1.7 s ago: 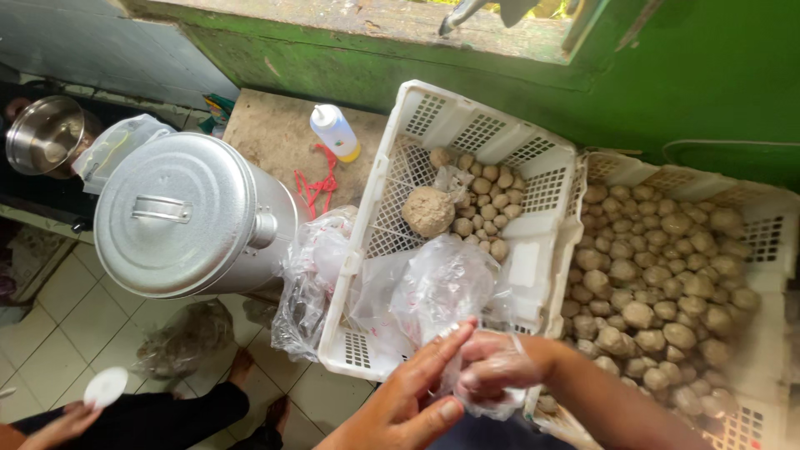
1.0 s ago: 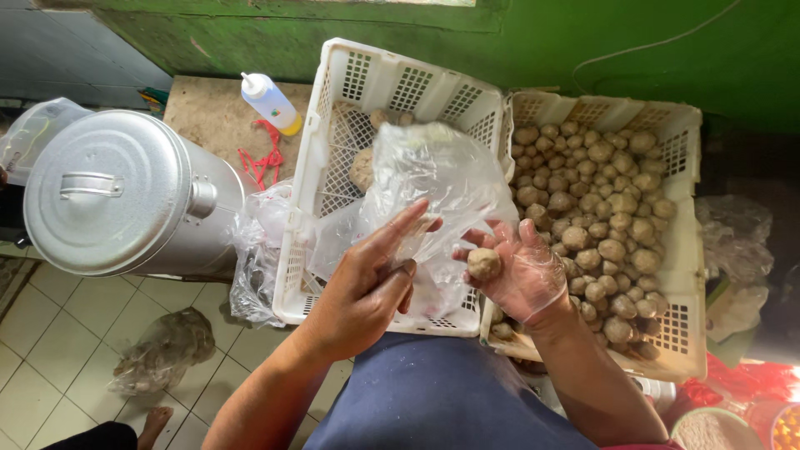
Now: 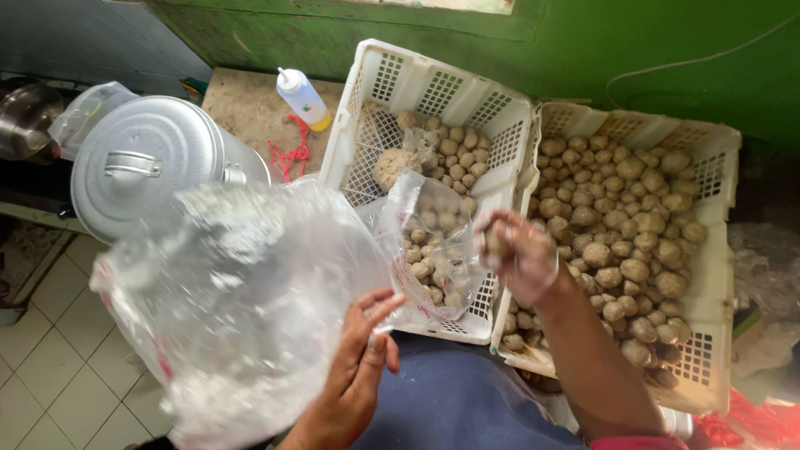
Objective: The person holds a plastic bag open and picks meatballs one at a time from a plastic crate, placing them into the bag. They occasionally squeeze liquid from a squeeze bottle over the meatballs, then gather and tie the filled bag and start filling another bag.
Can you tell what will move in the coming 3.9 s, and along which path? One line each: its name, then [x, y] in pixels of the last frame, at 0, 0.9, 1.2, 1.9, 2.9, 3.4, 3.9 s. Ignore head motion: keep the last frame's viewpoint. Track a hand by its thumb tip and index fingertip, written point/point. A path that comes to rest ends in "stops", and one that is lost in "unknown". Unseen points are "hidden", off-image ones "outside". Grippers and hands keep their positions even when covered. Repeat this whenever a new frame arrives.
clear plastic bag: [244, 306] [322, 314] [397, 258] [431, 219] [415, 264] [426, 264] [419, 261]
left hand: [384, 336]/[401, 298] [391, 357]/[441, 345] [360, 339]/[399, 321] [430, 241]/[433, 230] [407, 289]/[400, 286] [395, 264]/[399, 268] [404, 283]/[410, 280]
right hand: [495, 221]/[486, 218] [390, 320]/[371, 300] [417, 253]/[422, 233] [442, 316]/[452, 297] [435, 208]/[440, 206] [428, 193]/[425, 185] [458, 273]/[447, 260]

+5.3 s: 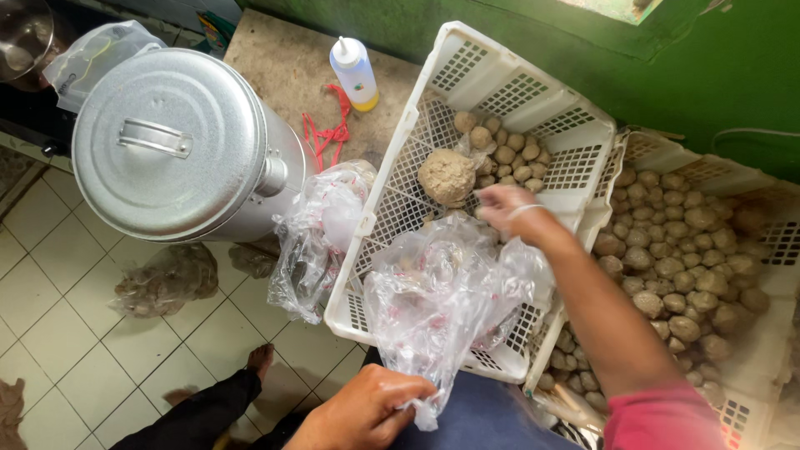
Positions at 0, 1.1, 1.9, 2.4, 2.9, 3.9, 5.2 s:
clear plastic bag: [431, 306] [414, 286] [424, 280] [437, 257] [422, 205] [425, 214] [430, 210]
small round meatball: hidden hidden [566, 154] [518, 198] [455, 254] hidden hidden
left hand: [408, 409]/[428, 393] [368, 361]/[373, 329] [385, 362]/[395, 331] [400, 324]/[412, 309] [371, 117]/[398, 117] [432, 96]/[446, 106] [390, 159]/[424, 154]
right hand: [469, 208]/[474, 191] [503, 192]/[500, 185] [581, 127]/[545, 114] [417, 267]/[414, 272] [453, 245]/[471, 198] [492, 201]/[488, 199] [485, 244]/[476, 234]

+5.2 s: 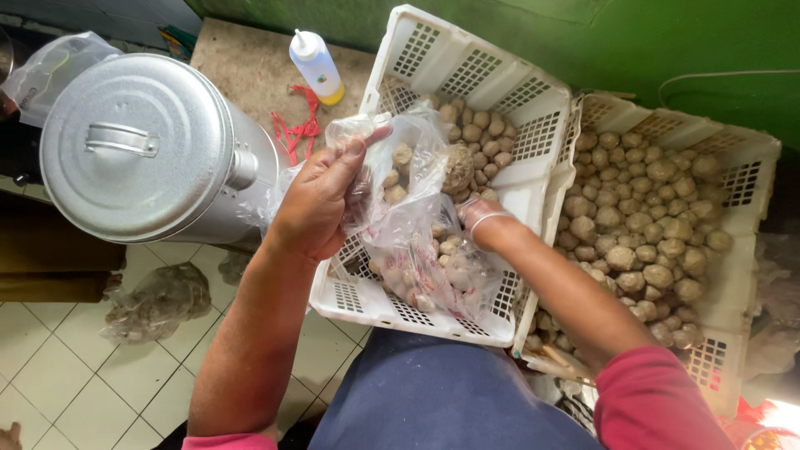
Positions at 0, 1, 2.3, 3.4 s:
clear plastic bag: [402, 188] [394, 205] [400, 200] [372, 216]
left hand: [357, 141]/[391, 135] [350, 142]/[385, 129] [330, 154]/[362, 142] [286, 215]/[311, 194]
right hand: [467, 225]/[457, 216] [486, 197]/[486, 187] [455, 208]/[454, 201] [429, 222]/[409, 209]

